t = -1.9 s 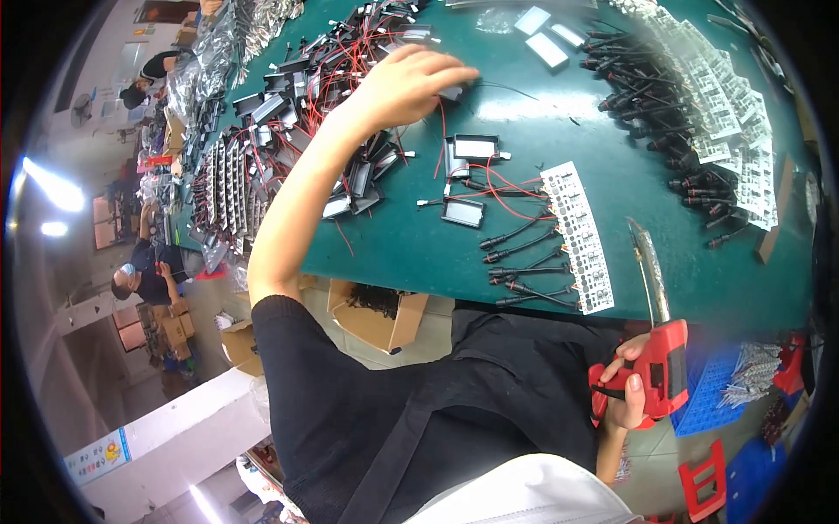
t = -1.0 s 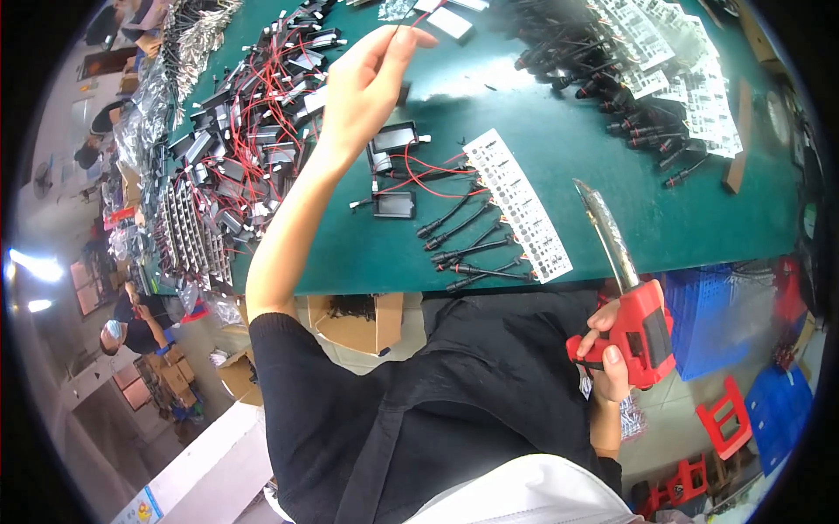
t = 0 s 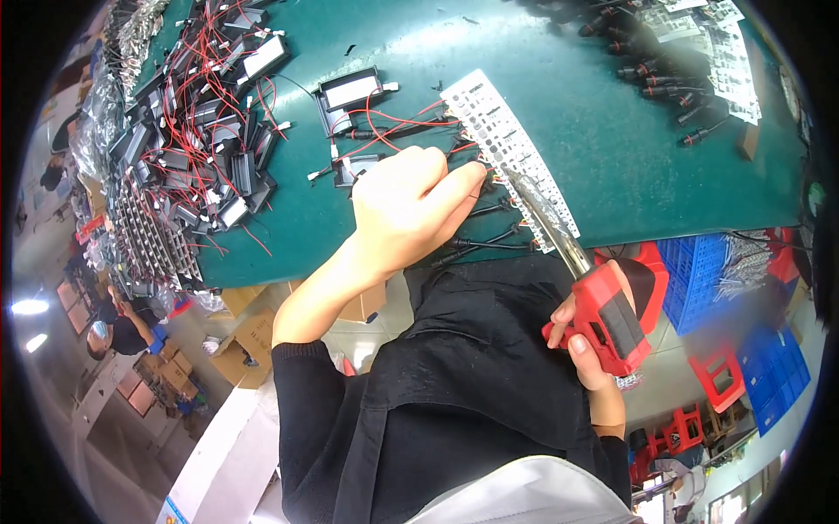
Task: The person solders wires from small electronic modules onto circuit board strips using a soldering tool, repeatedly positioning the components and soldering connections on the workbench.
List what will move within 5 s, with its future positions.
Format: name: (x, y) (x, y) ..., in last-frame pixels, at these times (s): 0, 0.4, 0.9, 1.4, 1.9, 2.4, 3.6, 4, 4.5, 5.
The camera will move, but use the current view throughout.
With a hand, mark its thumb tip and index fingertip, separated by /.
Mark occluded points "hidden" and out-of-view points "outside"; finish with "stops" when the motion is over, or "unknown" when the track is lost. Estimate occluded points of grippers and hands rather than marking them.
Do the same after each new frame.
red soldering gun: (602, 299) (597, 295) (604, 297) (601, 292) (620, 307) (609, 305) (605, 304) (602, 295) (619, 301) (638, 296)
gray wired module: (360, 145) (364, 177) (362, 178) (361, 178) (361, 180) (369, 185) (368, 186) (369, 187) (370, 185) (382, 184)
right hand: (571, 335)/(603, 255) (567, 332)/(596, 254) (571, 337)/(599, 257) (567, 332)/(598, 251) (589, 347)/(614, 268) (580, 345)/(611, 260) (577, 338)/(609, 255) (571, 333)/(604, 255) (585, 341)/(615, 256) (609, 333)/(603, 290)

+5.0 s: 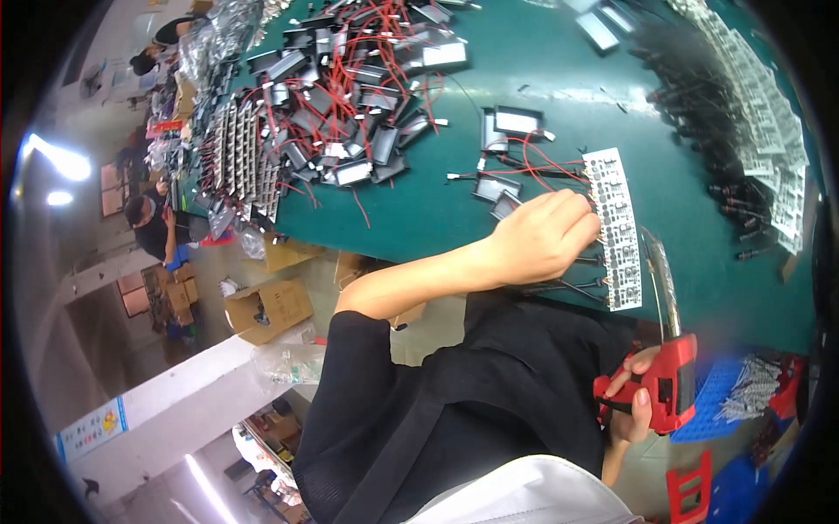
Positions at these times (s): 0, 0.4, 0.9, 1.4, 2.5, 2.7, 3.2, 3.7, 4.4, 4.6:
red soldering gun: (671, 367) (682, 369) (683, 370) (681, 372) (684, 377) (677, 381) (675, 388) (647, 385) (639, 380) (638, 378)
black wired module with white insert: (443, 55) (450, 58) (469, 53) (470, 54) hidden hidden hidden (512, 59) stops
left hand: (585, 235)/(587, 228) (440, 71)/(457, 56) (468, 50)/(490, 25) (425, 45)/(433, 36) (560, 66)/(591, 57) (575, 59)/(580, 42) (570, 65)/(572, 56) (580, 252)/(594, 246) (573, 255)/(602, 248) (575, 257)/(604, 249)
right hand: (641, 391)/(644, 356) (653, 390)/(660, 354) (651, 394)/(671, 350) (650, 393)/(670, 347) (652, 398)/(678, 348) (647, 401)/(688, 348) (649, 405)/(683, 352) (619, 408)/(659, 351) (609, 402)/(648, 347) (608, 399)/(644, 345)

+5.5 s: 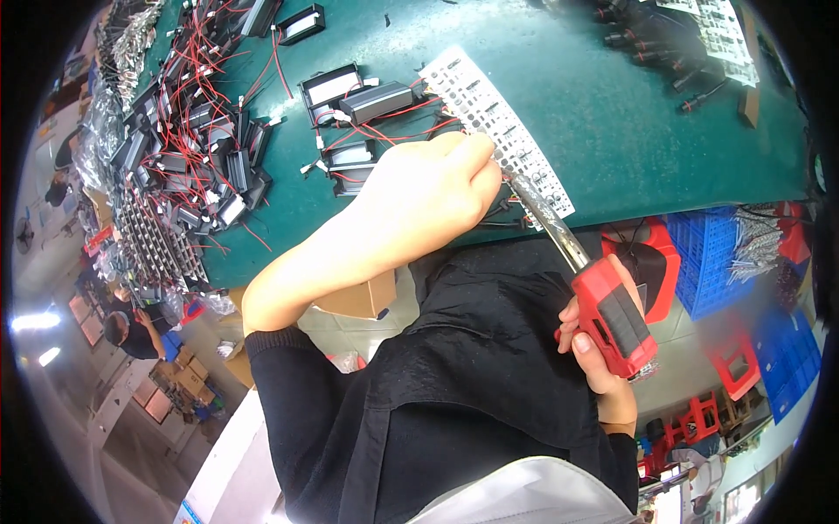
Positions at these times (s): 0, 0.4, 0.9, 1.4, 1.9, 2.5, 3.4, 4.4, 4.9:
red soldering gun: (606, 297) (648, 305) (645, 304) (635, 307) (612, 296) (600, 294) (617, 298) stops
left hand: (471, 187)/(494, 165) (468, 186)/(489, 166) (469, 185)/(491, 168) (460, 171)/(470, 154) (475, 169)/(483, 157) (477, 167)/(484, 156) (478, 187)/(483, 174) (494, 191)/(490, 176) (492, 186)/(493, 178)
right hand: (576, 333)/(606, 253) (612, 347)/(642, 258) (611, 341)/(644, 254) (607, 346)/(638, 253) (578, 335)/(607, 250) (569, 327)/(596, 253) (583, 335)/(615, 252) (584, 326)/(608, 248) (589, 329)/(611, 250)

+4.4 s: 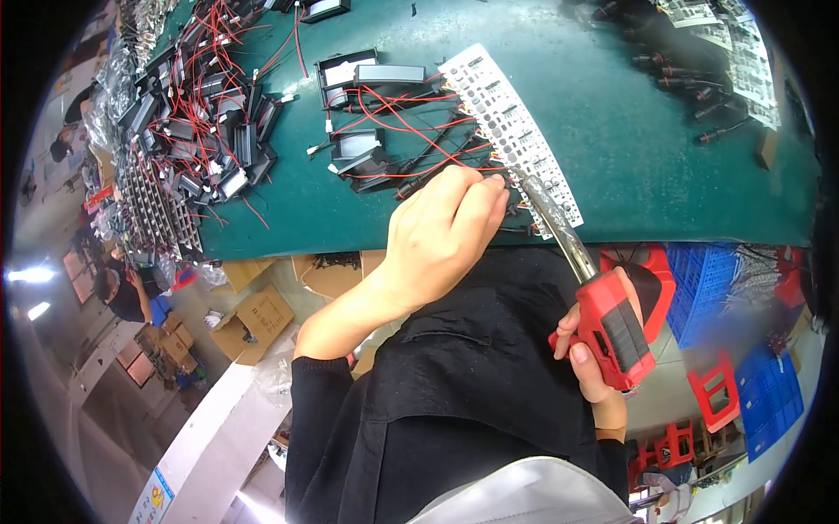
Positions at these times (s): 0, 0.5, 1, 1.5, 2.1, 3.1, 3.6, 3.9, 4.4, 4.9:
red soldering gun: (608, 312) (614, 314) (628, 316) (652, 328) (628, 320) (606, 317) (612, 322) (614, 323) (616, 320) (611, 316)
gray wired module: (391, 76) (390, 76) (388, 75) (382, 75) (386, 79) (390, 94) (390, 95) (390, 94) (388, 92) (381, 106)
left hand: (501, 195)/(500, 180) (499, 190)/(502, 183) (496, 191)/(501, 180) (520, 113)/(525, 96) (469, 149)/(484, 137) (491, 166)/(497, 157) (489, 165)/(495, 156) (489, 165)/(495, 156) (486, 175)/(495, 159) (473, 199)/(491, 185)
right hand: (574, 343)/(608, 267) (578, 346)/(610, 270) (583, 354)/(624, 269) (617, 358)/(661, 277) (590, 361)/(631, 271) (571, 347)/(611, 272) (571, 353)/(615, 275) (574, 354)/(620, 274) (578, 353)/(619, 274) (575, 348)/(609, 274)

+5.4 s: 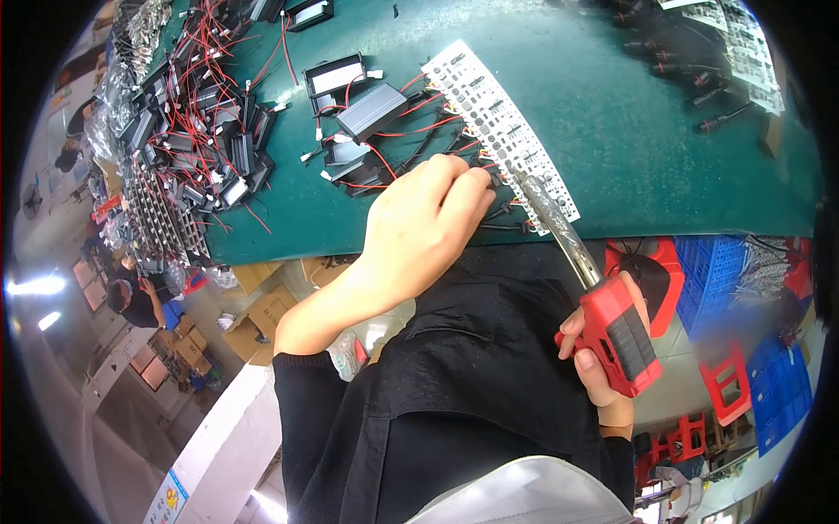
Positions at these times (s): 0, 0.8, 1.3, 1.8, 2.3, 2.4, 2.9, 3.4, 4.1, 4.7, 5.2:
left hand: (478, 196)/(481, 180) (484, 193)/(478, 191) (484, 190)/(480, 186) (490, 192)/(484, 187) (491, 191)/(483, 187) (491, 191)/(484, 186) (489, 189)/(484, 186) (464, 179)/(474, 159) (476, 167)/(478, 160) stops

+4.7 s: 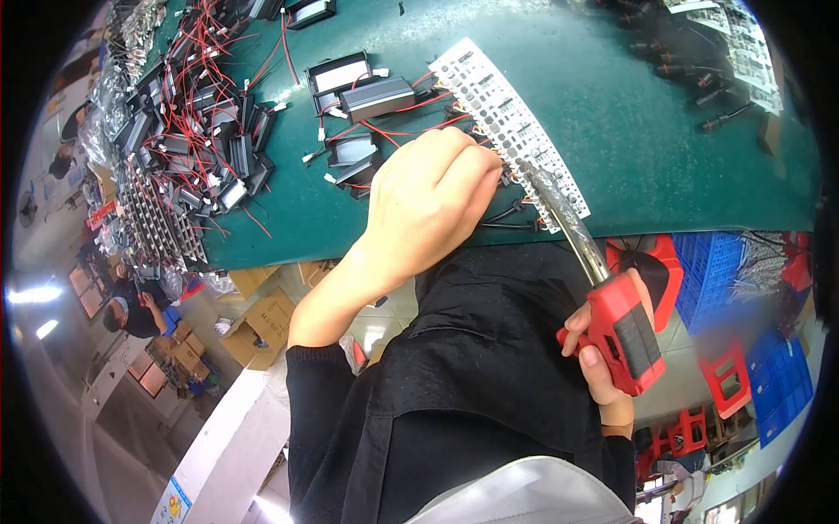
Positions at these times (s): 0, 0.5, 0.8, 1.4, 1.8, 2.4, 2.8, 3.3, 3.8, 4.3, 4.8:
red soldering gun: (616, 314) (620, 315) (622, 315) (625, 315) (621, 312) (613, 305) (620, 311) (639, 308) (666, 305) (664, 302) (662, 316)
black wired module with white insert: (311, 12) (311, 12) (311, 12) (311, 12) (311, 12) (311, 12) (311, 12) (311, 12) (311, 12) (345, 10) hidden
left hand: (486, 169)/(491, 162) (488, 169)/(493, 162) (486, 169)/(491, 162) (472, 202)/(480, 182) (487, 198)/(497, 179) (495, 192)/(499, 186) (494, 191)/(498, 189) (487, 187)/(487, 183) (309, 14)/outside (283, 42)/(275, 24) (261, 107)/(300, 43)

